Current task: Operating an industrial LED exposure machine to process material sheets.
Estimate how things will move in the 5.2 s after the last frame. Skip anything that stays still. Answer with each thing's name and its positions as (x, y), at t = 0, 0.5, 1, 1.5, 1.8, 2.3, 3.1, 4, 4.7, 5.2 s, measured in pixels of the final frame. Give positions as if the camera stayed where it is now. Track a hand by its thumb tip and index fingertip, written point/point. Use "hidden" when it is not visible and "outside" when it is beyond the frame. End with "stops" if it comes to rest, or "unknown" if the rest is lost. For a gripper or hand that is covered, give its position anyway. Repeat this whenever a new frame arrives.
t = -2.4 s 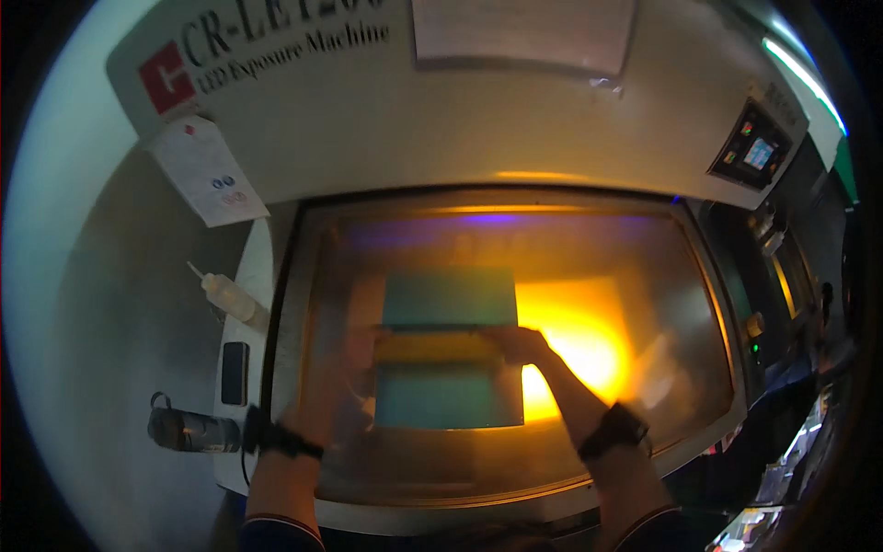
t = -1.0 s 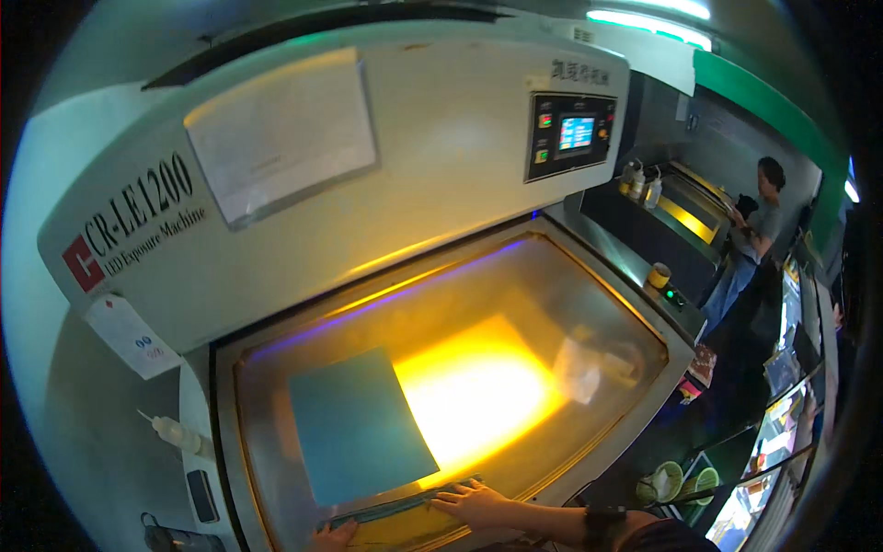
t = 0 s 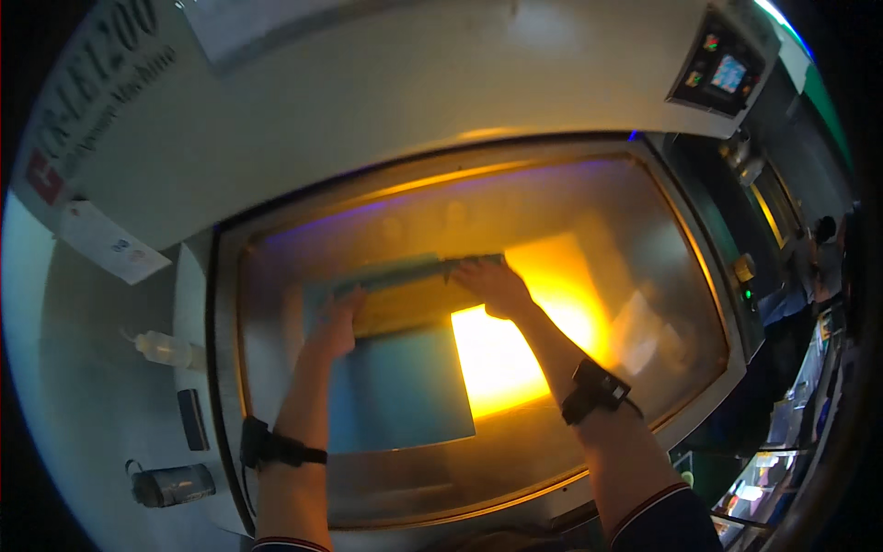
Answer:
yellow squeegee with dark blade: (411, 297) (424, 219) (416, 370) (442, 444) (473, 427) (479, 430) (500, 436) (431, 238) (469, 408) (486, 442)
left hand: (342, 329)/(360, 290) (348, 245)/(358, 216) (369, 394)/(377, 367) (419, 515)/(427, 486) (487, 507)/(504, 478) (499, 506)/(514, 470) (502, 517)/(518, 478) (409, 316)/(407, 279) (430, 482)/(442, 449) (470, 508)/(466, 480)
right hand: (487, 292)/(456, 272) (470, 204)/(444, 187) (506, 373)/(483, 360) (552, 485)/(529, 472) (611, 462)/(600, 448) (734, 329)/(752, 311) (722, 330)/(737, 314) (585, 513)/(620, 492) (554, 459)/(544, 433) (579, 465)/(567, 451)

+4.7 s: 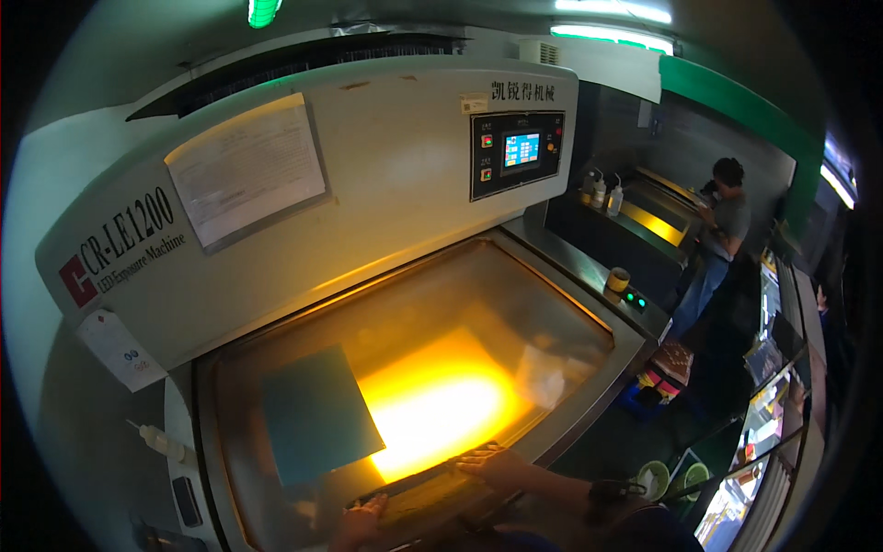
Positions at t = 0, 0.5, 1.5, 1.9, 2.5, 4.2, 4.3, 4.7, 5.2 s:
yellow squeegee with dark blade: (428, 494) (457, 521) (481, 467) (481, 467) (481, 467) hidden hidden hidden hidden
hinged transparent exposure frame lid with black handle: hidden hidden (410, 374) (400, 413) (314, 445) hidden hidden hidden hidden
green printed circuit panel with dark back: hidden hidden (321, 420) (321, 420) hidden (346, 478) (365, 476) (357, 483) (493, 549)
left hand: (381, 526)/(381, 496) outside/(423, 531) outside outside outside/(289, 532) (255, 490)/(250, 477) (287, 501)/(278, 485) outside/(332, 531) outside/(375, 543)
right hand: (479, 484)/(459, 465) (516, 489)/(498, 482) (440, 483)/(437, 467) (474, 526)/(481, 505) (450, 551)/(458, 528) (414, 486)/(436, 468) (422, 487)/(446, 471) (430, 507)/(452, 507) outside

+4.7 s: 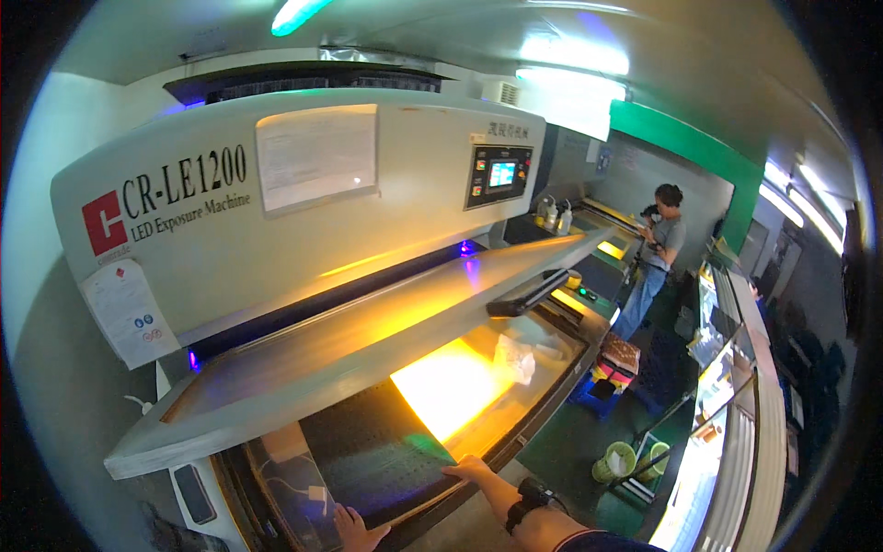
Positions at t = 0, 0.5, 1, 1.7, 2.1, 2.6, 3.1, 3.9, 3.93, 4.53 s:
green printed circuit panel with dark back: (375, 450) (519, 477) outside hidden hidden hidden hidden outside outside (498, 401)
teal sheet: hidden hidden hidden hidden hidden (681, 539) (518, 446) (375, 427) (368, 428) (341, 432)
left hand: (387, 528)/(349, 509) (418, 534)/(398, 511) (463, 551)/(460, 530) outside/(501, 545) outside (574, 540)/(581, 527) (484, 491)/(474, 462) (380, 494)/(364, 477) (380, 492)/(365, 476) (357, 485)/(339, 468)
right hand: (441, 470)/(457, 472) (529, 529)/(524, 530) outside unknown

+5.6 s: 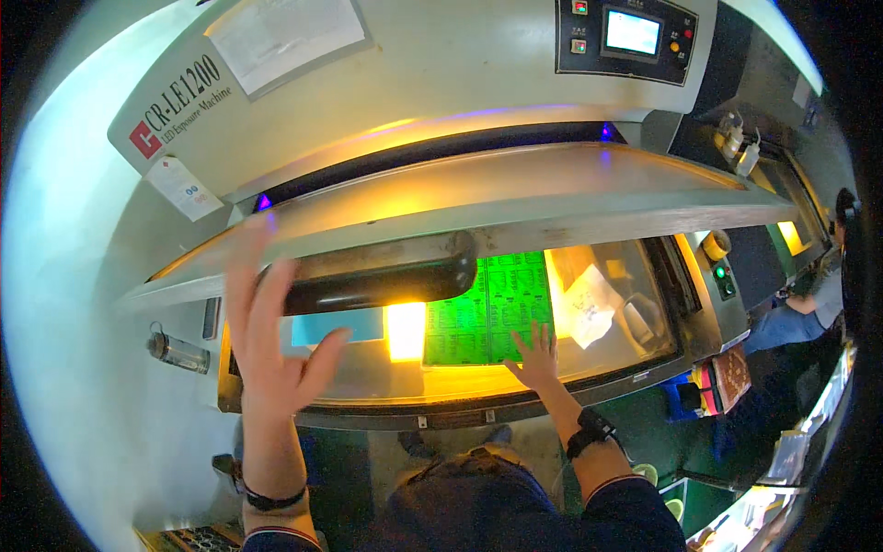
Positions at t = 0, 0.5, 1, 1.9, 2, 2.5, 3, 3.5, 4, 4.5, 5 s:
yellow squeegee with dark blade: hidden hidden hidden hidden hidden (549, 467) (615, 465) (377, 407) (339, 263) (337, 369) (369, 267)
hinged transparent exposure frame lid with black handle: (448, 200) (460, 247) (454, 282) (447, 290) stops
green printed circuit panel with dark back: (487, 304) (451, 275) (458, 273) stops
left hand: (327, 323)/(263, 267) (376, 388)/(359, 387) (456, 461)/(446, 454) (390, 433)/(386, 415) (383, 415)/(377, 394) (379, 365)/(368, 336) (383, 360)/(368, 331) (339, 428)/(343, 396) (299, 282)/(312, 259) (296, 374)/(310, 352) (330, 289)/(339, 267)
right hand: (505, 362)/(515, 330) (478, 353)/(486, 328) (569, 459)/(574, 440) (534, 429)/(536, 421) (532, 428)/(533, 420) (525, 513)/(532, 508) (569, 514)/(579, 501) (437, 417)/(420, 398) (389, 266)/(373, 251) (385, 368)/(371, 349) (417, 269)/(402, 254)

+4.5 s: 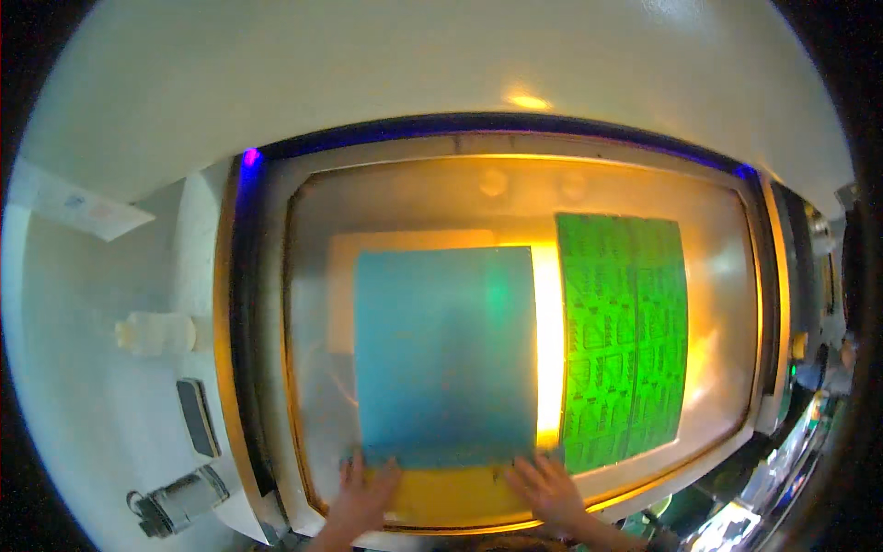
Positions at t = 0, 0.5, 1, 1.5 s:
yellow squeegee with dark blade: (448, 490) (481, 323) (536, 496) (627, 288)
left hand: (370, 490)/(385, 458) (400, 351)/(416, 312) (458, 534)/(475, 499) (570, 315)/(587, 277)
right hand: (520, 481)/(500, 461) (559, 335)/(542, 310) (592, 494)/(583, 482) (671, 293)/(662, 273)

